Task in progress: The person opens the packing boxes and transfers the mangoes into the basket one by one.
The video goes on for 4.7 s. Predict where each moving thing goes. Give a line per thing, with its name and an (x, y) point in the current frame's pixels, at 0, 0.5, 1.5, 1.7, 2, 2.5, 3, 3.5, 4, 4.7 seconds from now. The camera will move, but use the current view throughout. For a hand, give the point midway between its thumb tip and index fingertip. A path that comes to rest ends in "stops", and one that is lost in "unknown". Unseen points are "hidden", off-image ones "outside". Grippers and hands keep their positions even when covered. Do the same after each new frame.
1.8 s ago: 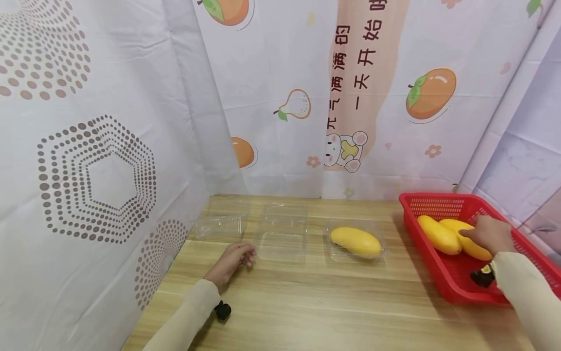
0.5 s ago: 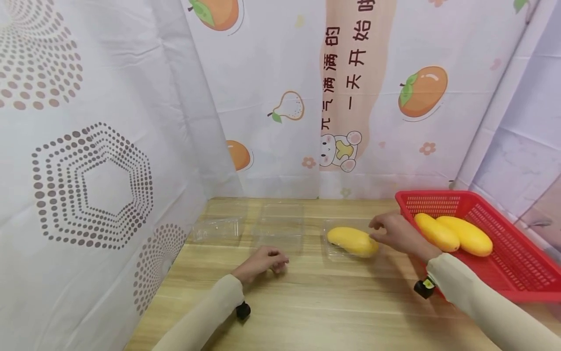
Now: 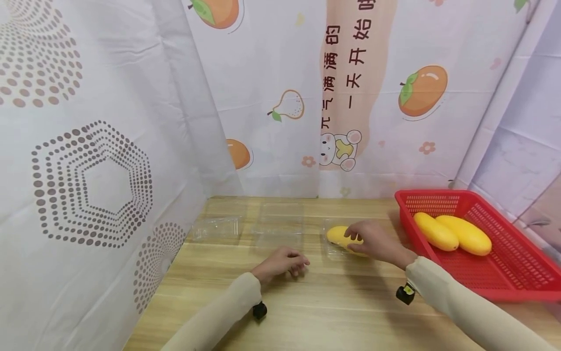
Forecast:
left hand: (306, 265) (321, 260) (326, 256) stops
right hand: (347, 245) (335, 251) (328, 255) (329, 256) (329, 255) (328, 254) (330, 251) (328, 251) (341, 250) (352, 251)

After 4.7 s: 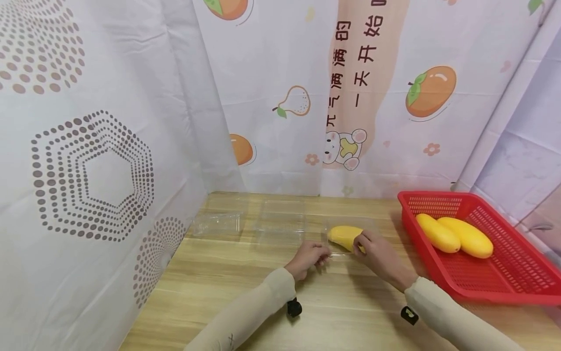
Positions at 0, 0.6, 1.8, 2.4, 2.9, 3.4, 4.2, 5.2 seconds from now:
clear plastic clamshell box: (353, 241) (352, 239) (354, 233) (354, 230) (355, 230) (354, 226) (355, 232) (353, 232)
right hand: (356, 251) (356, 250) (374, 212) (381, 197) (383, 195) (380, 209) (379, 223) (374, 220)

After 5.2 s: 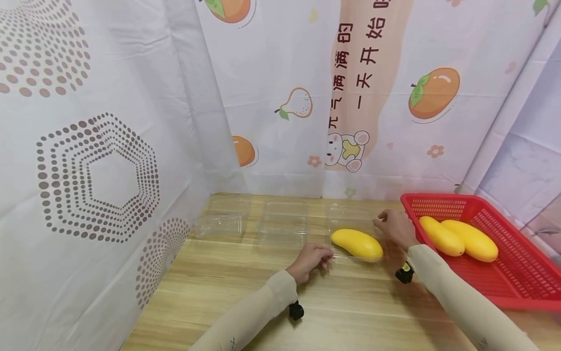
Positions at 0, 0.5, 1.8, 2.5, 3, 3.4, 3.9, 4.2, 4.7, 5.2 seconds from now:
yellow mango: (357, 244) (357, 244) (356, 243) (356, 243) (354, 235) (357, 227) (363, 221) (367, 218) (377, 214) (388, 212)
right hand: (376, 222) (360, 235) (361, 250) (360, 250) (361, 241) (366, 234) (371, 227) (375, 226) (383, 222) (394, 221)

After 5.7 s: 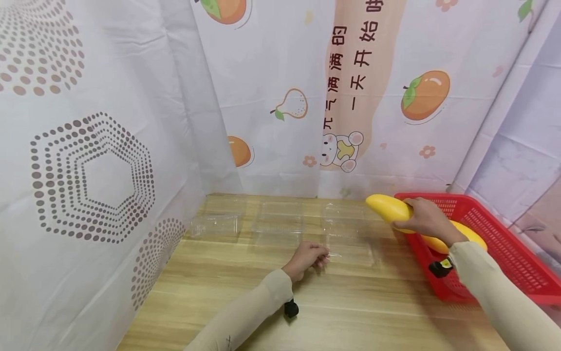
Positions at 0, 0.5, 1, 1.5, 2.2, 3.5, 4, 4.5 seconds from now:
yellow mango: (390, 210) (403, 212) (415, 213) (428, 221) (438, 220) hidden hidden (467, 256)
right hand: (396, 220) (408, 223) (420, 222) (435, 230) (447, 225) unknown

